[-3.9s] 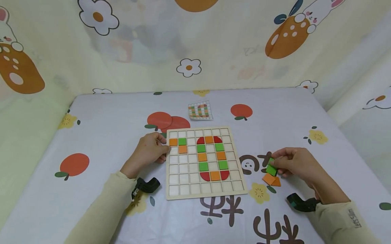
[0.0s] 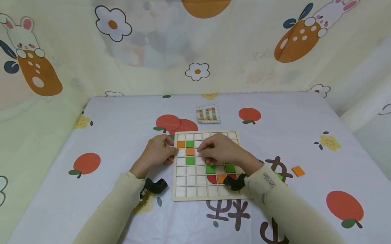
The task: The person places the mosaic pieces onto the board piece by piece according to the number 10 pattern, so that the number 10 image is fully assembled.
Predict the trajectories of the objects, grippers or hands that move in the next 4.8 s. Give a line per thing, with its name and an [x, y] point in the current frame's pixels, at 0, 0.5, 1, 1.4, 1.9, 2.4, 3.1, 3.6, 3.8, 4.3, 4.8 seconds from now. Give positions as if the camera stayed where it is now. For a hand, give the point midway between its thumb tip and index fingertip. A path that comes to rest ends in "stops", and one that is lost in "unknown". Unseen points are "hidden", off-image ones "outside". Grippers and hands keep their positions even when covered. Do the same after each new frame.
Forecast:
orange square tile: [298, 171] [297, 171] [296, 171] [280, 164] [233, 161] [208, 164] [193, 166] [192, 168] stops
right hand: [207, 153] [281, 158] [298, 169] [284, 160] [240, 157] [216, 160] [201, 160] stops

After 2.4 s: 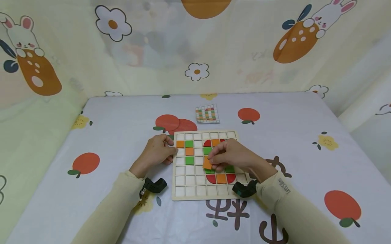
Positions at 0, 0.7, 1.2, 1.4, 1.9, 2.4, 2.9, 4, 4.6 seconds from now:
orange square tile: [208, 163] [192, 165] [191, 168] stops
green square tile: [276, 176] [276, 176] [276, 176] [276, 176] [276, 176] [276, 176] [276, 176] [260, 169] [215, 175]
right hand: [215, 160] [200, 160] [199, 162] [199, 163] [199, 164] [200, 161] [253, 158] [264, 164] [222, 170]

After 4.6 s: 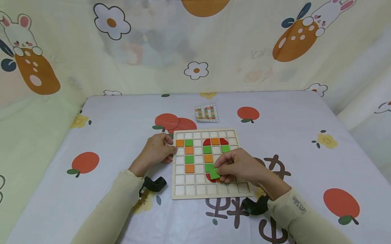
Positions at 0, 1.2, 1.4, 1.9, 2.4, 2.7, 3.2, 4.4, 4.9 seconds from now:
green square tile: [214, 174] [191, 177] stops
orange square tile: [273, 185] [273, 185] [273, 185] [273, 185] [273, 185] [273, 185] [272, 185] [272, 189] [256, 183]
right hand: [222, 169] [199, 171] [199, 172] [199, 173] [211, 170] [248, 168] [273, 183] [273, 189] [259, 179]

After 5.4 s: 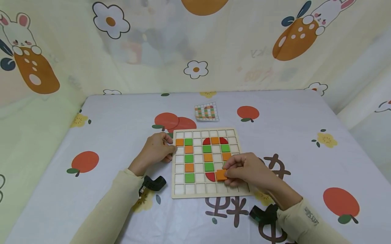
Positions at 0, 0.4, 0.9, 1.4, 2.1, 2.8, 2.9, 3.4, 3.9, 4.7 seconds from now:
orange square tile: [222, 175] [205, 175] [201, 176] stops
orange square tile: [282, 186] [282, 186] [282, 186] [282, 186] [282, 186] [282, 186] [280, 186] [280, 188] [269, 190] [199, 174]
right hand: [229, 171] [214, 171] [209, 171] [209, 172] [213, 170] [281, 179] [283, 181] [282, 185] [271, 184] [208, 168]

